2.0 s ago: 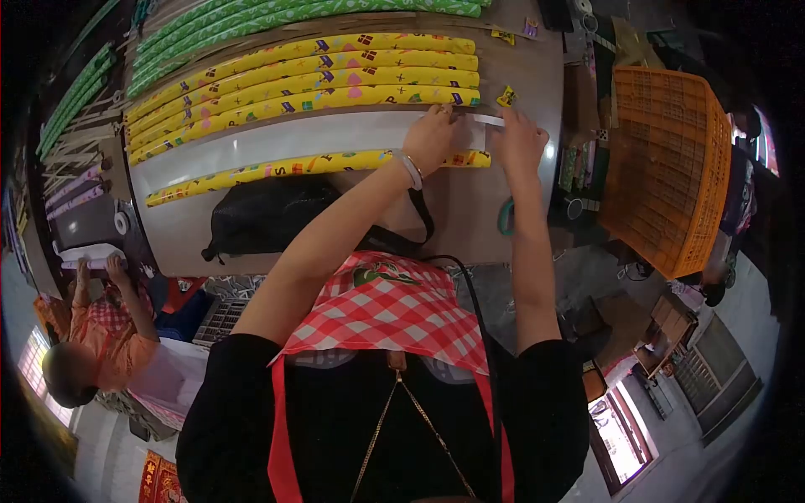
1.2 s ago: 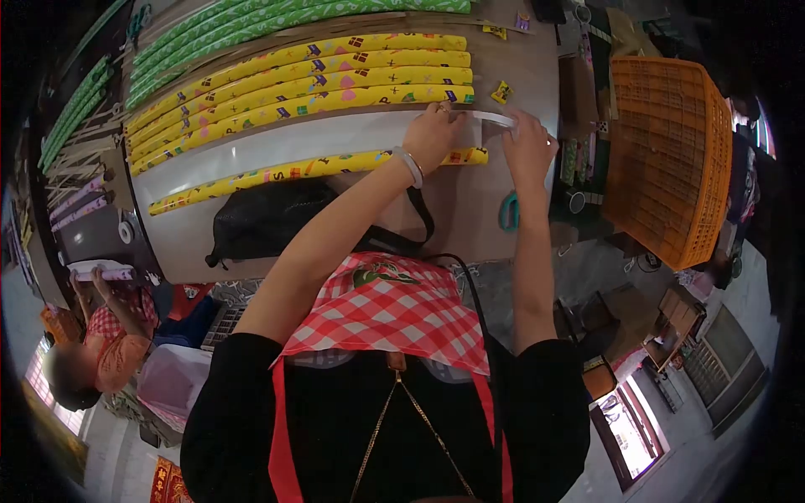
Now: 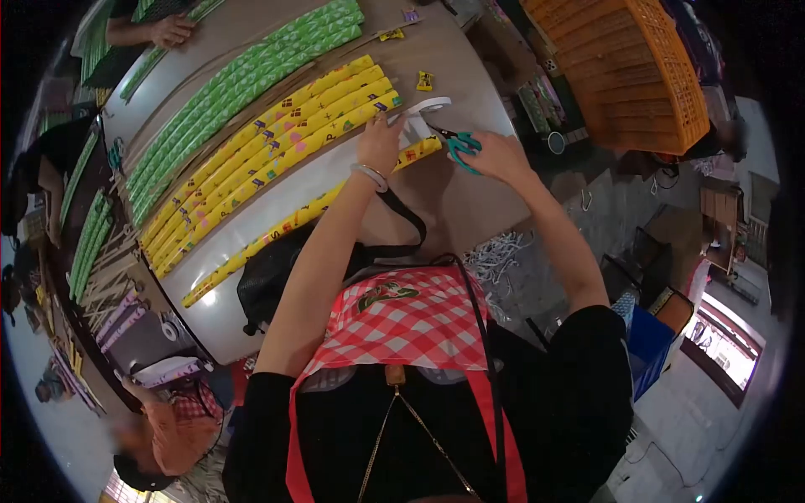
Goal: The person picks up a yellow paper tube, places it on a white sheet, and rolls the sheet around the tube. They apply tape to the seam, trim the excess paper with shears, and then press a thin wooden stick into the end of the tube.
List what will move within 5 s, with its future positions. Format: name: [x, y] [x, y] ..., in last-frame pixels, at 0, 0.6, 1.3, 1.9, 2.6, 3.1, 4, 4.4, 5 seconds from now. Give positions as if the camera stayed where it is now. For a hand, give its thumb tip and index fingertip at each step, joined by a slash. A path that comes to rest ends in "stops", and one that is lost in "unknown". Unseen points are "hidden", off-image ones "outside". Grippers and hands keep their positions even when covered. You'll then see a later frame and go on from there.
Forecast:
teal-handled shears: [457, 143] [447, 134] [440, 136] [440, 138] [440, 138] [450, 136] [472, 144] [475, 147] [476, 153]
left hand: [395, 140]/[405, 113] [391, 140]/[403, 118] [393, 140]/[403, 116] [394, 141]/[402, 115] [393, 140]/[401, 117] [393, 140]/[401, 116] [398, 132]/[411, 108] [400, 139]/[411, 109] [328, 309]/[321, 293]
right hand: [459, 153]/[477, 148] [450, 144]/[468, 143] [442, 144]/[460, 149] [444, 146]/[457, 149] [444, 144]/[459, 149] [454, 143]/[468, 142] [476, 163]/[491, 151] [478, 175]/[488, 159] [441, 223]/[440, 215]

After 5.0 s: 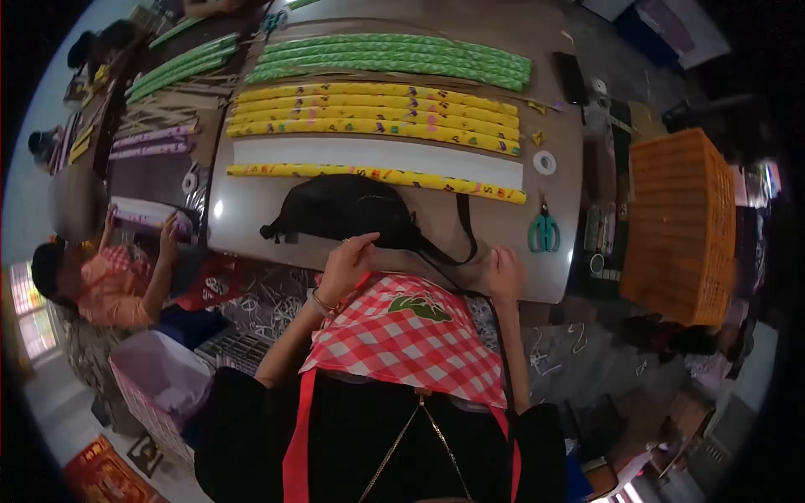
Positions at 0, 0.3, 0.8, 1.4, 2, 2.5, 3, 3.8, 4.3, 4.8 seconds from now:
left hand: [370, 253]/[375, 236] [346, 274]/[349, 260] [293, 249]/[296, 235] [314, 172]/[319, 155] [329, 163]/[332, 146] [320, 160]/[320, 143] [299, 158]/[292, 145] [229, 149]/[228, 149] [235, 148]/[238, 148] [238, 152]/[241, 154]
right hand: [496, 253]/[496, 248] [470, 242]/[469, 239] [435, 219]/[436, 214] [388, 196]/[396, 193] [420, 149]/[427, 152] [445, 153]/[451, 157] [447, 153]/[452, 158] [392, 142]/[400, 142] [239, 151]/[242, 149] [235, 148]/[236, 145]

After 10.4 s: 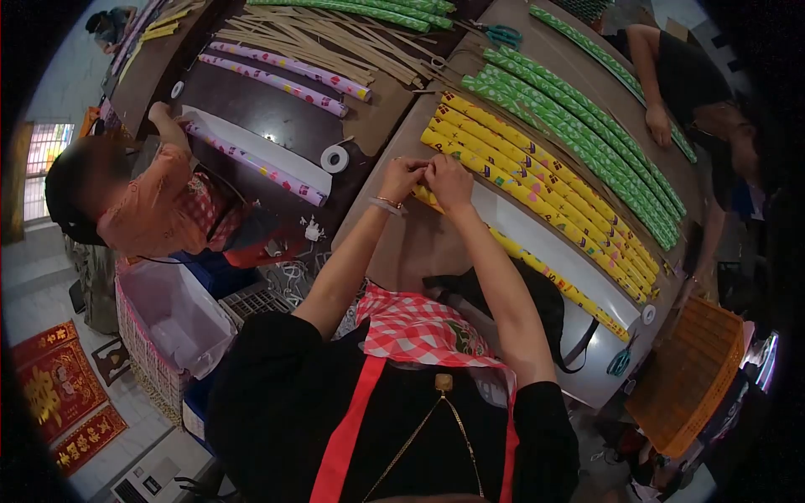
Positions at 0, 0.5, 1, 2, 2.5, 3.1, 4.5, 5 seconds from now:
thin wooden stick: hidden hidden hidden hidden hidden [586, 169] [630, 356] [547, 462]
white tape backing strip: hidden hidden [431, 165] [594, 291] [574, 270] stops
left hand: [425, 168]/[426, 165] [426, 168]/[426, 164] [423, 166]/[421, 162] [426, 165]/[420, 153] [471, 149]/[478, 140] [540, 116]/[540, 115] [509, 306]/[491, 293] [555, 307]/[547, 302]
right hand: [431, 165]/[438, 165] [432, 165]/[438, 165] [442, 173]/[448, 174] [621, 323]/[622, 326] [596, 360]/[599, 358] [587, 385]/[591, 382] [591, 377]/[603, 383] [508, 474]/[509, 466]

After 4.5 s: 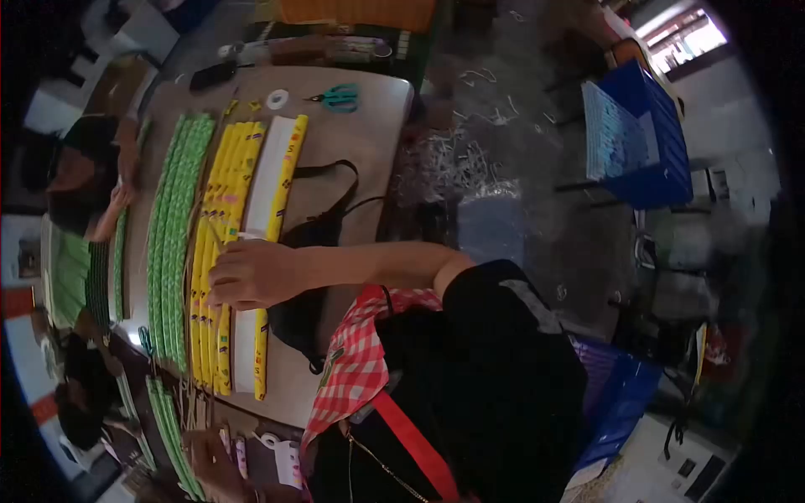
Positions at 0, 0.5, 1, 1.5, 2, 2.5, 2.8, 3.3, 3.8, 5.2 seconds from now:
thin wooden stick: [214, 234] [386, 244] [395, 267] [269, 344] [278, 352] [249, 357] [241, 343] stops
left hand: [209, 434]/[213, 440] [219, 355]/[221, 360] [262, 363]/[265, 370] [284, 371]/[264, 349] [269, 373]/[270, 366] [250, 408]/[255, 404] [242, 392]/[245, 393] stops
right hand: [231, 305]/[218, 301] [396, 329]/[410, 303] [304, 350]/[283, 324] [290, 341]/[293, 337] [289, 336]/[294, 336] [246, 351]/[253, 345] [239, 336]/[244, 327] stops

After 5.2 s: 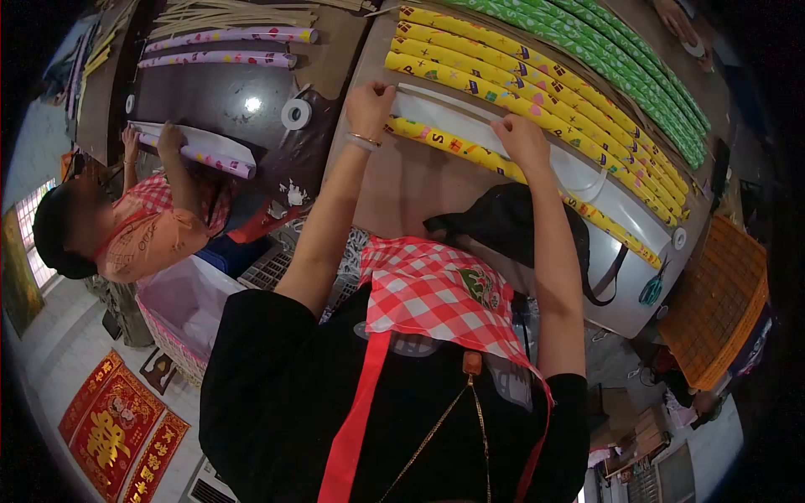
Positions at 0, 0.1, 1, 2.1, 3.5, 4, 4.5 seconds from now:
left hand: [392, 89]/[385, 88] [392, 88]/[385, 88] [391, 88]/[383, 89] [383, 85]/[378, 87] [395, 86]/[387, 85] [487, 140]/[496, 130] [482, 143]/[493, 130]

